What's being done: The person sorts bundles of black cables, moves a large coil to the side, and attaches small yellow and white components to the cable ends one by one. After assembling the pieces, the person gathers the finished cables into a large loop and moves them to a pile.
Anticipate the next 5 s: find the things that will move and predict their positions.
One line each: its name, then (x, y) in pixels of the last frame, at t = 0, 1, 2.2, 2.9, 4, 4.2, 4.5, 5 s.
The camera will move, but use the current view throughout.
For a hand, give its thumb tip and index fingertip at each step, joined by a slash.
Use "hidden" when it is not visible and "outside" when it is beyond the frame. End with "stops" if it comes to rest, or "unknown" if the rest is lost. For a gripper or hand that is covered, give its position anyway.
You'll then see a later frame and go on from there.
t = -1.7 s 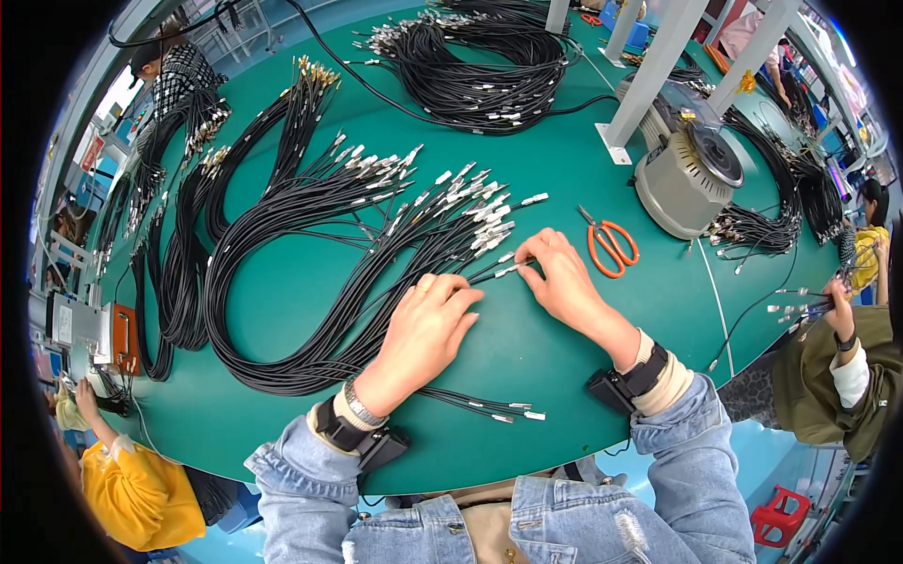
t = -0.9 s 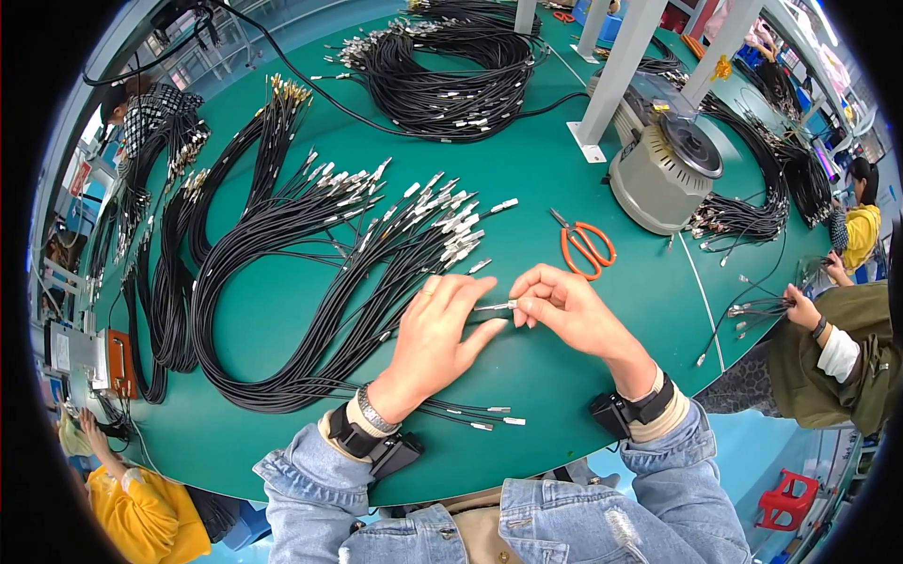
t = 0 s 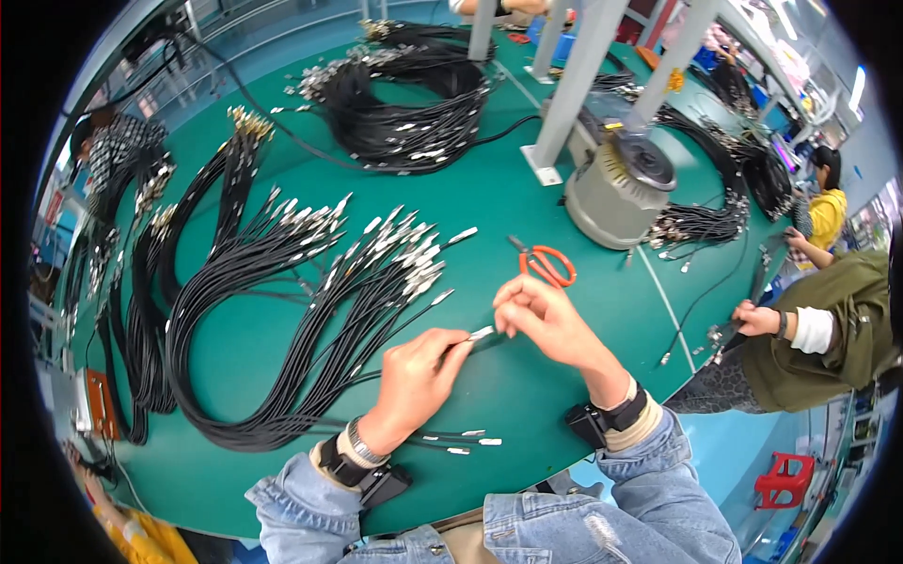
black cable with metal connector: (470, 338) (469, 334) hidden (470, 350) (466, 354) stops
small yellow tape piece: hidden (615, 154) hidden (479, 352) stops
right hand: (504, 311)/(500, 306) (619, 168)/(615, 173) unknown

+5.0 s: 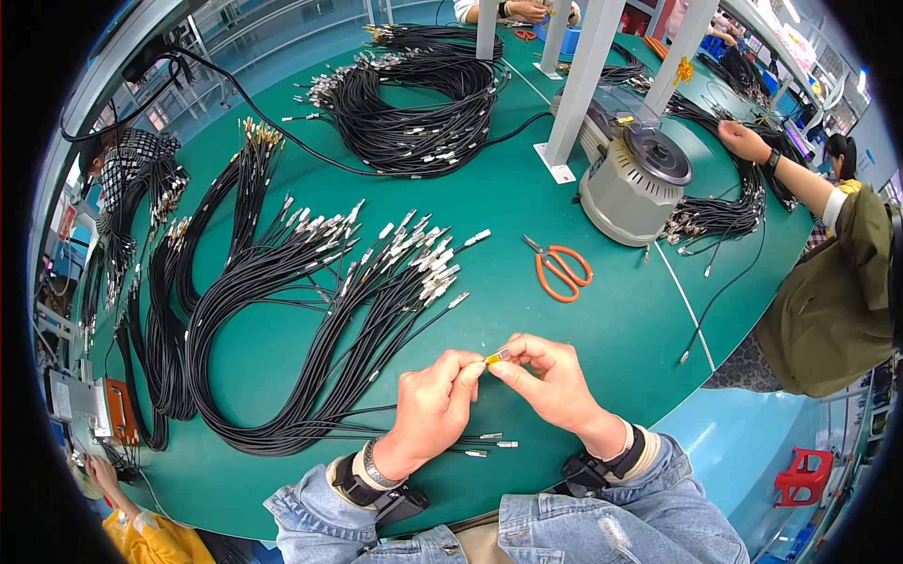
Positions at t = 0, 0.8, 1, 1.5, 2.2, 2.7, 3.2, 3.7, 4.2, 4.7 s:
black cable with metal connector: (483, 364) (483, 373) (480, 365) (485, 367) (455, 376) (471, 367) (485, 368) (486, 372) stops
left hand: (478, 364)/(476, 367) (475, 365)/(486, 388) (471, 358)/(486, 382) (490, 371)/(484, 367) (419, 402)/(413, 385) (449, 382)/(443, 372) (485, 378)/(475, 368) (492, 380)/(482, 368) stops
right hand: (493, 368)/(490, 363) (497, 373)/(492, 361) (502, 362)/(494, 354) (506, 364)/(497, 357) (514, 342)/(512, 344) (516, 344)/(513, 344) (510, 355)/(509, 352) (506, 361)/(504, 358) stops

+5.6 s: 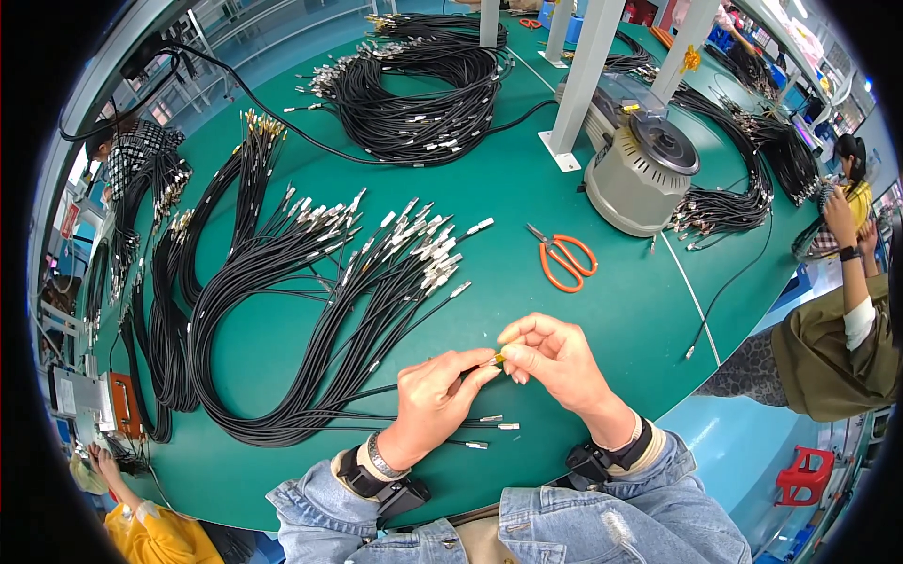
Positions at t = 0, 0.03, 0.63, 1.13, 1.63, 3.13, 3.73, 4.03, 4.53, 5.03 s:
black cable with metal connector: (487, 362) (487, 362) (493, 363) (482, 368) (466, 447) stops
black cable with metal connector: hidden hidden hidden (429, 310) (429, 310) (449, 323) (452, 328) (461, 338) (472, 350) (476, 347)
small yellow tape piece: hidden hidden hidden hidden hidden hidden hidden (613, 189) (494, 306) (507, 306)
left hand: (493, 372)/(484, 357) (492, 371)/(484, 357) (492, 371)/(488, 359) (481, 375)/(476, 357) (429, 461)/(426, 447) (439, 337)/(431, 325) (450, 338)/(444, 325) (467, 350)/(464, 331) (470, 358)/(470, 347) (476, 358)/(470, 350)
right hand: (504, 350)/(504, 355) (504, 350)/(504, 355) (502, 354)/(506, 364) (510, 353)/(514, 361) (532, 420)/(540, 417) (634, 137)/(627, 141) (664, 143)/(682, 129) (617, 205)/(611, 192) (488, 342)/(490, 314) (501, 338)/(502, 319)

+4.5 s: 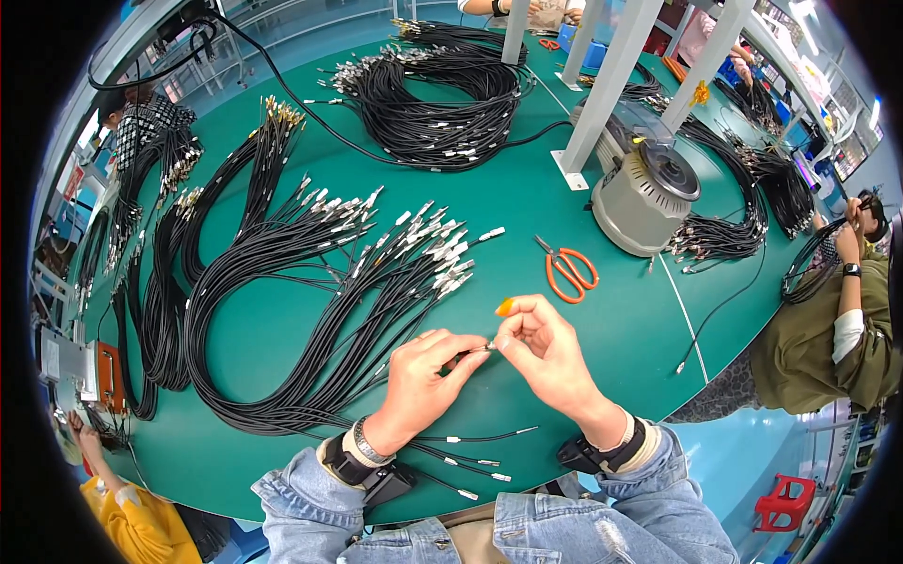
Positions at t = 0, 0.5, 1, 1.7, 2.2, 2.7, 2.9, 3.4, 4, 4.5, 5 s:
black cable with metal connector: (480, 348) (485, 345) (484, 344) (487, 350) (489, 350) (489, 351) (491, 350) (499, 346) (482, 346) stops
small yellow tape piece: (504, 307) (516, 308) (494, 353) (495, 354) (497, 354) (498, 355) (500, 353) (500, 352) (488, 344) stops
right hand: (495, 342)/(499, 316) (509, 338)/(511, 320) (491, 358)/(493, 363) (493, 356)/(506, 368) (496, 356)/(508, 367) (495, 358)/(508, 367) (496, 358)/(509, 367) (495, 360)/(503, 367) (491, 366)/(486, 342) (493, 357)/(491, 356) (492, 359)/(492, 356)

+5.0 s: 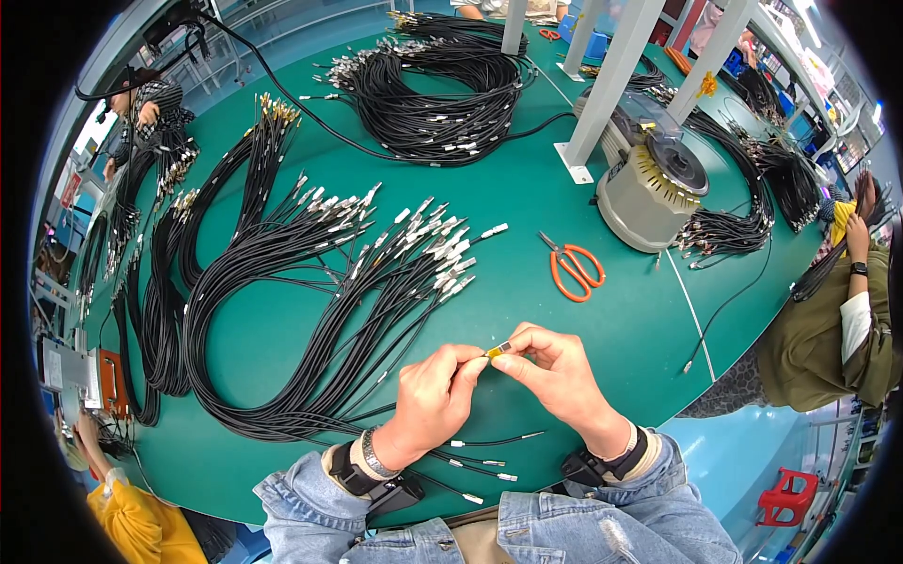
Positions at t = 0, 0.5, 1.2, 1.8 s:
left hand: (481, 358)/(475, 360) (483, 366)/(484, 374) (481, 354)/(487, 375) (462, 382)/(449, 369)
right hand: (496, 363)/(496, 359) (496, 367)/(498, 360) (502, 358)/(493, 345) (511, 346)/(501, 337)

